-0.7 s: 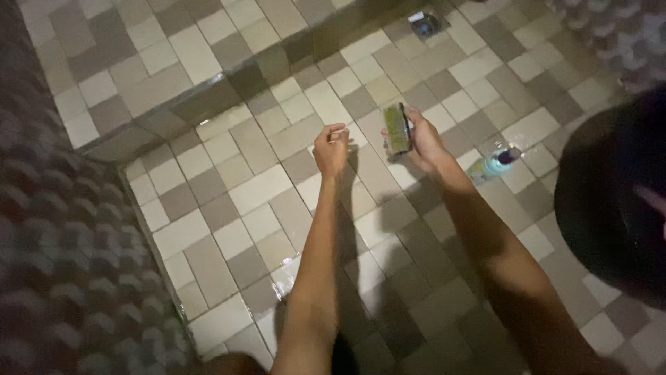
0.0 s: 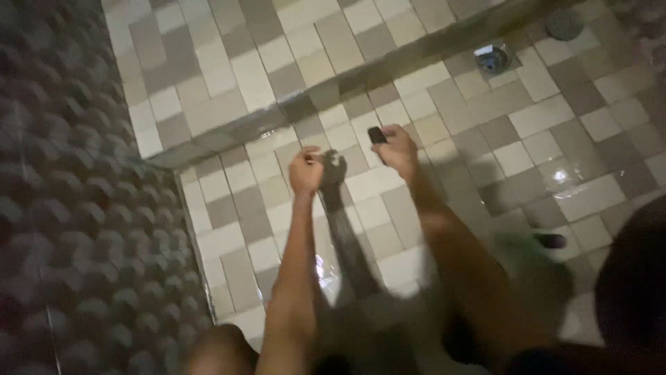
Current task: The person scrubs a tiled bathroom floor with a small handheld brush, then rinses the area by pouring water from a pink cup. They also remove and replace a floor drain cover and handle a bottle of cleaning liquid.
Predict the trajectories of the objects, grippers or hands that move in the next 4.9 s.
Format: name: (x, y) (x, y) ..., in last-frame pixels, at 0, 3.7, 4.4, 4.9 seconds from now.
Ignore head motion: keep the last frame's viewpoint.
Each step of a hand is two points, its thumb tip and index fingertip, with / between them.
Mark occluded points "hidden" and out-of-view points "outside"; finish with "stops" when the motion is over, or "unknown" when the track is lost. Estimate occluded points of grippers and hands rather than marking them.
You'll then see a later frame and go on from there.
small dark scrub brush: (379, 141) (277, 123) (253, 145) (312, 175)
left hand: (315, 155)/(317, 147) (280, 194)/(273, 186) (288, 196)/(281, 183) (292, 190)/(285, 176)
right hand: (371, 147)/(381, 133) (288, 131)/(286, 127) (263, 152)/(261, 151) (320, 176)/(318, 174)

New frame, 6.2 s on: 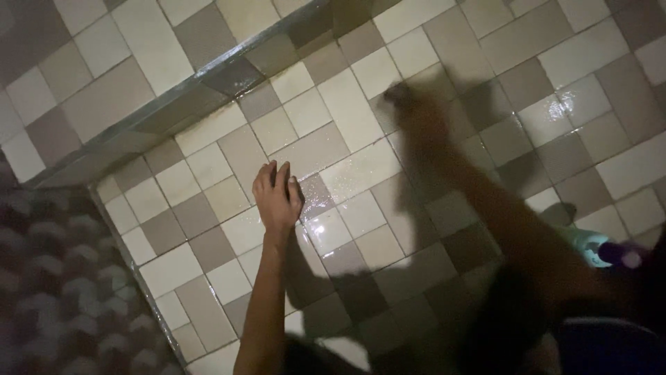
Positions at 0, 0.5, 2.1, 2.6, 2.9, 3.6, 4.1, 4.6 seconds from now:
small dark scrub brush: (399, 99) (418, 86) (324, 109) (415, 35) (333, 123) (342, 207) (313, 278) (300, 284)
left hand: (292, 178)/(288, 164) (294, 186)/(289, 173) (306, 211)/(298, 192) (306, 206)/(296, 185) (303, 212)/(295, 192) (254, 228)/(249, 210) (244, 232)/(237, 211) (225, 228)/(219, 207)
right hand: (403, 117)/(397, 105) (411, 98)/(410, 94) (335, 115)/(331, 107) (402, 52)/(401, 48) (345, 133)/(335, 127) (342, 211)/(340, 212) (317, 280)/(315, 276) (306, 277)/(297, 280)

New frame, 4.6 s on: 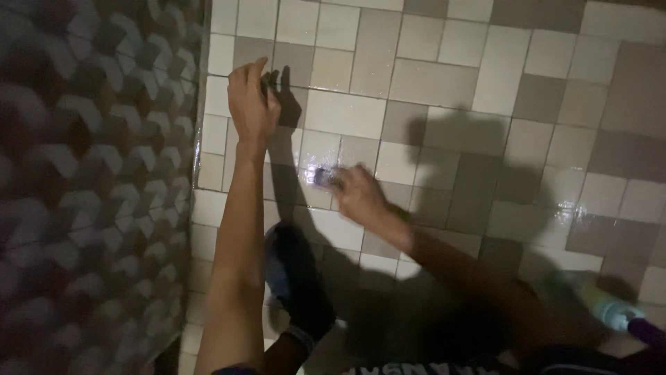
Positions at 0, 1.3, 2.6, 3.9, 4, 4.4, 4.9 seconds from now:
small dark scrub brush: (328, 178) (300, 120) (207, 32) outside outside (477, 18) (539, 18)
left hand: (265, 91)/(265, 62) (254, 114)/(258, 91) (189, 115)/(191, 99) (245, 101)/(240, 89) (246, 103)/(241, 94) (254, 108)/(244, 89) (273, 120)/(270, 106)
right hand: (337, 173)/(326, 174) (301, 135)/(304, 136) (221, 49)/(212, 42) outside outside (474, 44)/(490, 42) (522, 43)/(540, 27)

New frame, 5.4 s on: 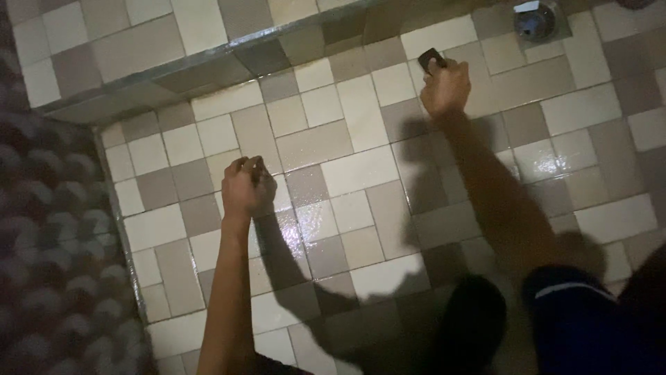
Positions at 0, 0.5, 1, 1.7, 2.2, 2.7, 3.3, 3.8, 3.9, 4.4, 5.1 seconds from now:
small dark scrub brush: (433, 63) (361, 134) (314, 132) (316, 159) (395, 77) (354, 115) (287, 219) (332, 147) (282, 209) (388, 79) (359, 79)
left hand: (265, 175)/(258, 159) (253, 173)/(258, 157) (257, 167)/(244, 155) (245, 166)/(240, 155) (239, 162)/(235, 155) (241, 162)/(238, 152) (248, 161)/(244, 149) (247, 161)/(246, 152) (247, 159)/(247, 148) (251, 174)/(248, 149) (255, 165)/(252, 143)
right hand: (427, 80)/(435, 69) (374, 139)/(371, 137) (323, 146)/(321, 138) (326, 162)/(326, 160) (388, 89)/(391, 101) (362, 121)/(358, 113) (296, 231)/(293, 225) (341, 157)/(332, 142) (297, 214)/(286, 206) (384, 94)/(389, 84) (354, 97)/(362, 86)

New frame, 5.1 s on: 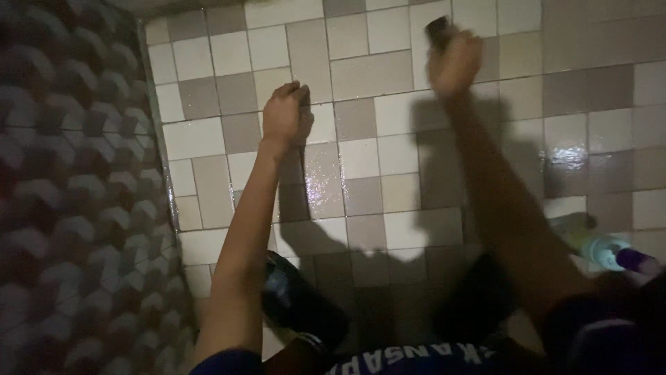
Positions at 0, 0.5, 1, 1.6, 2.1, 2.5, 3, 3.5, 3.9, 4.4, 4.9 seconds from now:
small dark scrub brush: (440, 33) (488, 65) (403, 182) (482, 101) (572, 87) (544, 118) (507, 147) (499, 160) (456, 197) (468, 185) (529, 156)
turquoise cleaner bottle with purple cap: (601, 249) (601, 249) (601, 249) (601, 249) (601, 249) (522, 274) (431, 168) (437, 182) (402, 159) (398, 177) (406, 177)
left hand: (305, 115)/(307, 90) (304, 102)/(308, 91) (334, 91)/(353, 65) (364, 139)/(369, 133) (480, 272)/(506, 214) (501, 266)/(503, 234) (431, 167)/(415, 141) (436, 176)/(418, 144) (406, 152)/(392, 132) (403, 166)/(389, 145) (404, 165)/(397, 139)
right hand: (429, 55)/(442, 43) (469, 100)/(476, 90) (412, 191)/(409, 183) (484, 119)/(491, 84) (573, 117)/(582, 71) (544, 117)/(556, 102) (501, 161)/(512, 147) (502, 176)/(504, 160) (469, 197)/(462, 203) (477, 195)/(477, 195) (519, 159)/(512, 166)

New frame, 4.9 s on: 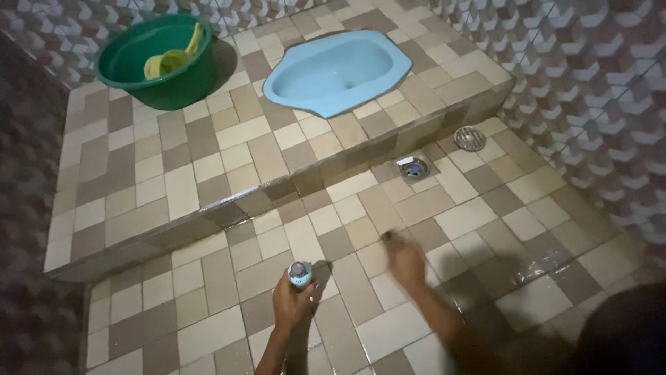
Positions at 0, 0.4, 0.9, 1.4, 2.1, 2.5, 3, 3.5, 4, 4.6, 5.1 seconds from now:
small dark scrub brush: (391, 242) (407, 222) (368, 278) (366, 285) (414, 207) (365, 218) (361, 205) (356, 178) (339, 189) (377, 165) (438, 187)
left hand: (316, 283)/(304, 268) (315, 283)/(302, 269) (315, 284)/(300, 269) (370, 307)/(371, 295) (374, 300)/(367, 282) (374, 307)/(364, 289) (382, 313)/(373, 295) (384, 312)/(372, 296) (386, 314)/(373, 296) (387, 319)/(375, 299) (393, 324)/(382, 301)
right hand: (386, 246)/(389, 253) (407, 240)/(403, 227) (369, 283)/(372, 285) (378, 288)/(369, 279) (409, 220)/(410, 222) (378, 228)/(370, 218) (371, 212)/(362, 202) (360, 185)/(369, 192) (344, 199)/(346, 194) (373, 178)/(375, 175) (433, 198)/(438, 197)

